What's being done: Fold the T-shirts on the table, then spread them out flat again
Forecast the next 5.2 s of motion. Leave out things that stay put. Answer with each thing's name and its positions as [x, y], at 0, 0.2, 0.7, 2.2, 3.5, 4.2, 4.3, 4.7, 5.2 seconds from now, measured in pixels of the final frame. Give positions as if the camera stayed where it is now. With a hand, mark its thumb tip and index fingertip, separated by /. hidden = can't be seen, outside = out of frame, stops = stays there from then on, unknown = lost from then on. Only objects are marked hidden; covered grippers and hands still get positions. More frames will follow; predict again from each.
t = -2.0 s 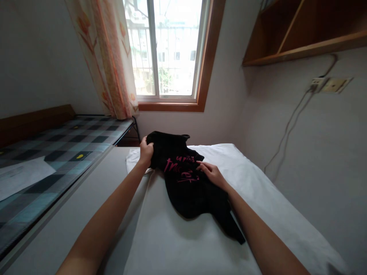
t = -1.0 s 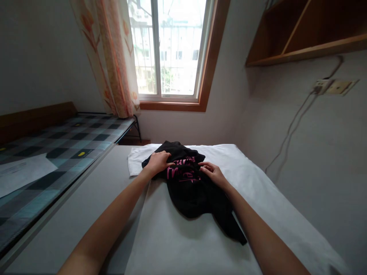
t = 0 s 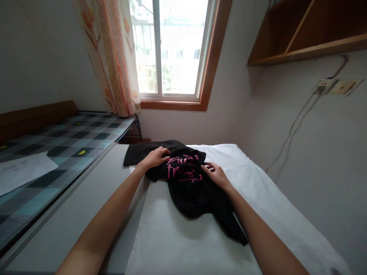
black T-shirt with pink lettering: [190, 182] [190, 182] [188, 183] [192, 183] [193, 183] [192, 182] [194, 182] [204, 177] hidden
left hand: [170, 157]/[171, 154] [171, 160]/[171, 156] [159, 152]/[171, 143] [164, 150]/[166, 147] [166, 150]/[167, 148] [157, 158]/[162, 153] [155, 157]/[160, 155] [154, 164]/[157, 165] unknown
right hand: [202, 166]/[203, 166] [199, 171]/[198, 165] [194, 191]/[188, 188] [233, 154]/[230, 159] [231, 161]/[231, 160] [232, 152]/[231, 153] [230, 151]/[228, 153] [266, 139]/[261, 140] unknown

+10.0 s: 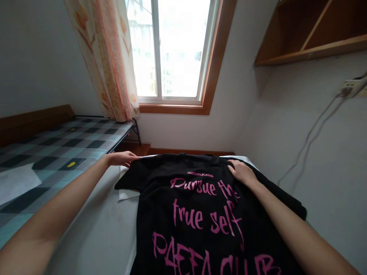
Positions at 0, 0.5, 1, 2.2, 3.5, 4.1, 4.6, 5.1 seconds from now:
black T-shirt with pink lettering: [208, 235] [208, 236] [209, 236] [207, 234] [208, 231] [208, 240] [211, 247] [209, 236]
left hand: [140, 161]/[138, 164] [135, 163]/[130, 164] [134, 161]/[133, 161] [170, 145]/[170, 145] [181, 160]/[181, 157] [163, 184]/[164, 176] [143, 196]/[141, 196] unknown
right hand: [229, 165]/[228, 161] [274, 182]/[277, 180] [284, 163]/[279, 161] [225, 150]/[224, 148] [236, 154]/[233, 154] [225, 170]/[226, 165] [263, 195]/[265, 196] [283, 233]/[289, 243]

